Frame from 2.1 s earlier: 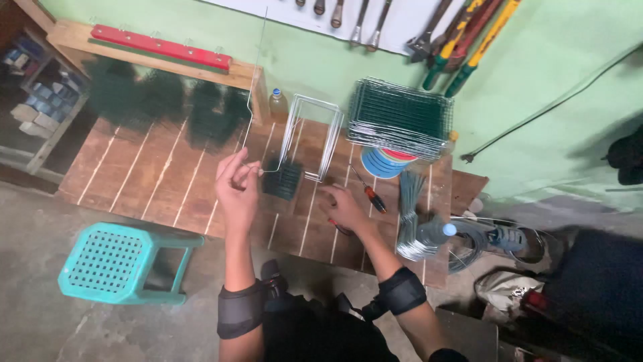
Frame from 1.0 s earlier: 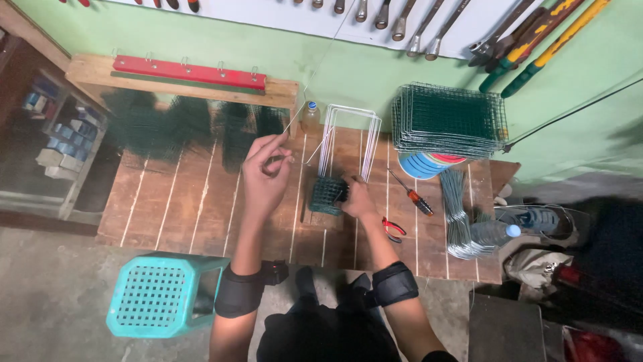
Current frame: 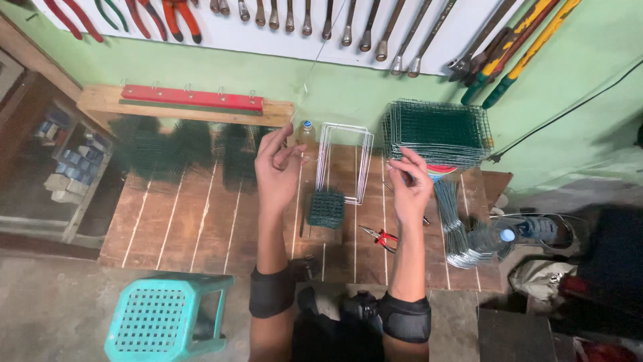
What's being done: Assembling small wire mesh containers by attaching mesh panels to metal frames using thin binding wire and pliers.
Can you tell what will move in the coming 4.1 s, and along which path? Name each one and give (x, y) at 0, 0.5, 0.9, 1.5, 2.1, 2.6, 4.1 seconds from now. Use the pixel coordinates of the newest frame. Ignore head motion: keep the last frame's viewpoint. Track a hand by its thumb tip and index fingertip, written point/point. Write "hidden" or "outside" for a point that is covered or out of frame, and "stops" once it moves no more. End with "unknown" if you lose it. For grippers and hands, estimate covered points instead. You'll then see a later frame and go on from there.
bent silver wire frame: (300, 109) (342, 132) (348, 131) (361, 139) (363, 139) (306, 135) (291, 134)
small green wire mesh panel: (394, 161) (362, 158) (354, 163) (358, 169) (364, 172) (393, 181) hidden
left hand: (295, 153)/(291, 124) (335, 175)/(328, 146) (339, 176)/(332, 148) (343, 179)/(340, 153) (340, 180)/(338, 155) (295, 176)/(291, 151) (281, 181)/(274, 156)
right hand: (389, 170)/(391, 162) (377, 183)/(387, 166) (380, 177)/(389, 173) (384, 176)/(393, 166) (392, 182)/(404, 175) (394, 179)/(406, 170) (332, 222)/(338, 181)

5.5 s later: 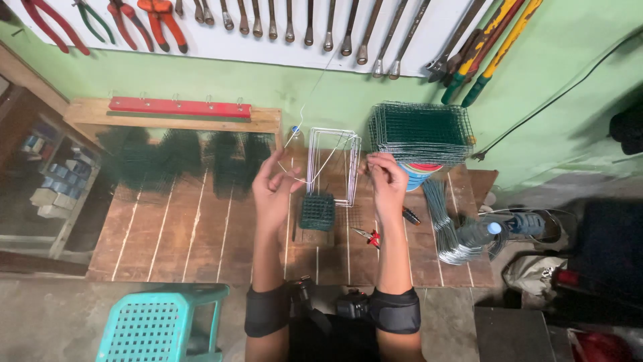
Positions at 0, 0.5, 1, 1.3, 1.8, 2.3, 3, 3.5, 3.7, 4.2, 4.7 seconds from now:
bent silver wire frame: (299, 125) (337, 134) (352, 133) (364, 133) (384, 130) (389, 134) (392, 138) (393, 137) (395, 136) (398, 137) (401, 138)
small green wire mesh panel: (362, 161) (344, 165) (346, 161) (354, 158) (375, 161) (381, 165) (383, 169) (383, 167) (385, 166) (391, 169) (394, 169)
left hand: (291, 174)/(282, 150) (323, 176)/(317, 150) (337, 176)/(328, 147) (347, 169)/(337, 138) (390, 180)/(371, 147) (393, 186)/(375, 154) (395, 187)/(377, 155) (394, 185)/(377, 155) (397, 187)/(382, 155) (408, 191)/(382, 151) (409, 194)/(392, 153)
right hand: (372, 166)/(369, 161) (367, 177)/(384, 160) (369, 174)/(383, 164) (378, 171)/(393, 163) (396, 172)/(408, 154) (419, 172)/(413, 157) (425, 172)/(415, 168) (421, 172)/(414, 162) (422, 172)/(415, 159) (422, 176)/(416, 166) (423, 179)/(418, 165)

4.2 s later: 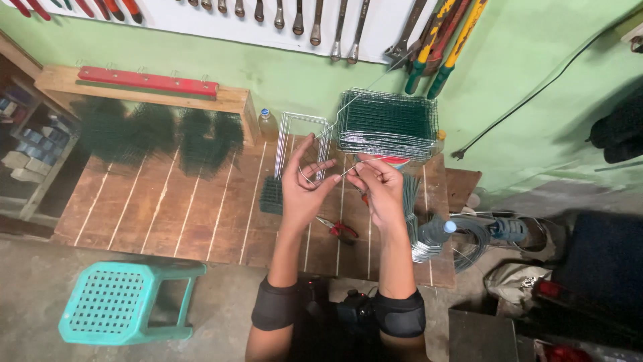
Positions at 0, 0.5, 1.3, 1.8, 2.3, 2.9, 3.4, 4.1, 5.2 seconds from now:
bent silver wire frame: (335, 124) (336, 124) (332, 125) (333, 126) (339, 136) (342, 140) (347, 143) (345, 140) (298, 131)
small green wire mesh panel: (320, 156) (323, 155) (321, 156) (322, 159) (326, 169) (326, 172) (329, 173) (327, 171) (290, 166)
left hand: (336, 179)/(312, 136) (337, 182)/(323, 139) (336, 179)/(318, 136) (334, 182)/(317, 137) (332, 190)/(324, 147) (334, 192)/(326, 151) (336, 193)/(328, 153) (335, 193)/(328, 150) (303, 183)/(286, 147)
right hand: (361, 167)/(359, 155) (361, 169)/(359, 155) (366, 166)/(361, 155) (364, 171)/(361, 158) (365, 183)/(360, 175) (367, 188)/(363, 180) (367, 187)/(365, 181) (368, 182)/(366, 170) (332, 238)/(333, 222)

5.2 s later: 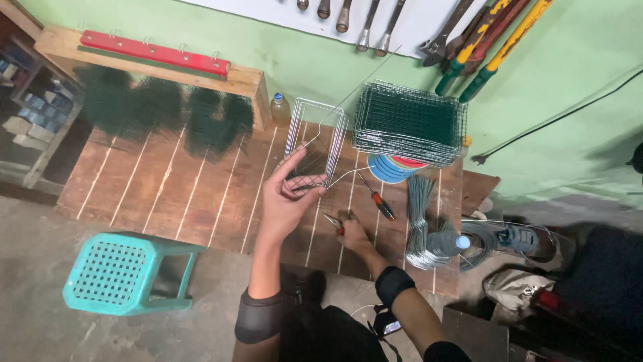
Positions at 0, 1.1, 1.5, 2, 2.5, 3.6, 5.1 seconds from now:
bent silver wire frame: (318, 133) (302, 111) (313, 118) (315, 120) (320, 122) (317, 118) (328, 124)
small green wire mesh panel: (307, 171) (285, 162) (297, 164) stops
red-handled needle-nose pliers: (339, 225) (342, 184) (348, 186) (349, 189) (350, 187) (349, 185) (357, 190)
left hand: (320, 190)/(304, 149) (296, 181)/(281, 142) (305, 182)/(293, 146) (306, 184)/(294, 149) (309, 184)/(299, 150) (306, 181)/(295, 146) (305, 191)/(301, 145)
right hand: (339, 234)/(341, 218) (334, 179)/(336, 176) (341, 179)/(345, 186) (340, 181)/(345, 179) (341, 181)/(345, 183) (338, 180)/(345, 178) (343, 188)/(346, 187)

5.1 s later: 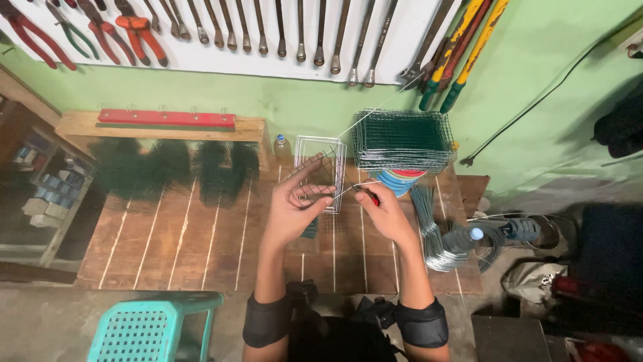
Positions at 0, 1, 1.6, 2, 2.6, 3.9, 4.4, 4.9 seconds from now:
red-handled needle-nose pliers: (370, 195) (372, 195) (369, 194) (368, 194) (365, 195) (368, 186) (370, 185) (373, 182)
right hand: (357, 196)/(360, 195) (357, 195)/(364, 199) (357, 193)/(360, 196) (354, 193)/(358, 195) (352, 194)/(358, 195) (354, 201)/(367, 188) (357, 204)/(371, 185) (358, 199)/(375, 180)

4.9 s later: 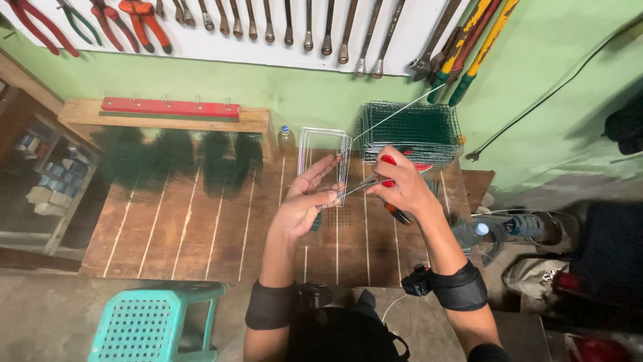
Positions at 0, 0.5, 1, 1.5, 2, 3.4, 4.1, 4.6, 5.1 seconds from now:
bent silver wire frame: (352, 142) (357, 145) (353, 145) (338, 128) (358, 151) (335, 130) (331, 130) (329, 130) (338, 131)
red-handled needle-nose pliers: (381, 178) (382, 177) (380, 175) (365, 196) (365, 201) (362, 193) stops
left hand: (331, 197)/(332, 159) (334, 194)/(337, 160) (333, 193)/(335, 161) (329, 182)/(319, 153) (335, 188)/(339, 169) (334, 187)/(319, 157) (331, 190)/(314, 157) (332, 192)/(315, 153) (337, 194)/(322, 152)
right hand: (364, 195)/(382, 176) (367, 191)/(382, 174) (363, 191)/(380, 171) (367, 179)/(360, 194) (368, 177)/(359, 195) (360, 191)/(361, 185) (362, 186)/(362, 196) (364, 187)/(361, 199) (369, 191)/(364, 196)

